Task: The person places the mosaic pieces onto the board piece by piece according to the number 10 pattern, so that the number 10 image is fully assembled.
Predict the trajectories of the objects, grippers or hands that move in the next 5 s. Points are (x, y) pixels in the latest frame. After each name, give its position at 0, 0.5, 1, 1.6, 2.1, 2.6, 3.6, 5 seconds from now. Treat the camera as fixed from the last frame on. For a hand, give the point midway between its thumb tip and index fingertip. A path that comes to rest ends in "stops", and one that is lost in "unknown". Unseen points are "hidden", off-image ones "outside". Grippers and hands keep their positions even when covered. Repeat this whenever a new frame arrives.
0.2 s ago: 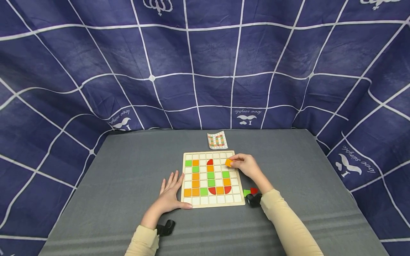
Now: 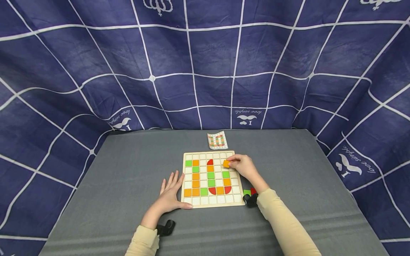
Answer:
red quarter-circle tile: (253, 191) (253, 191) (253, 191) (253, 191) (253, 191) (253, 191) (254, 190) (225, 159)
right hand: (226, 164) (224, 166) (223, 167) (225, 167) (241, 171) (249, 189) (252, 192) (224, 159)

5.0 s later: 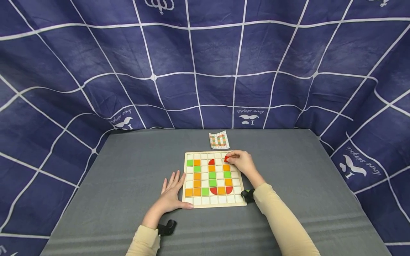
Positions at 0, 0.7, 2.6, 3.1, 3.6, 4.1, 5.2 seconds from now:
green square tile: hidden hidden (248, 193) (249, 193) (249, 181) (234, 164) (218, 160)
right hand: (225, 159) (223, 161) (246, 195) (247, 198) (249, 183) (234, 164) (218, 159)

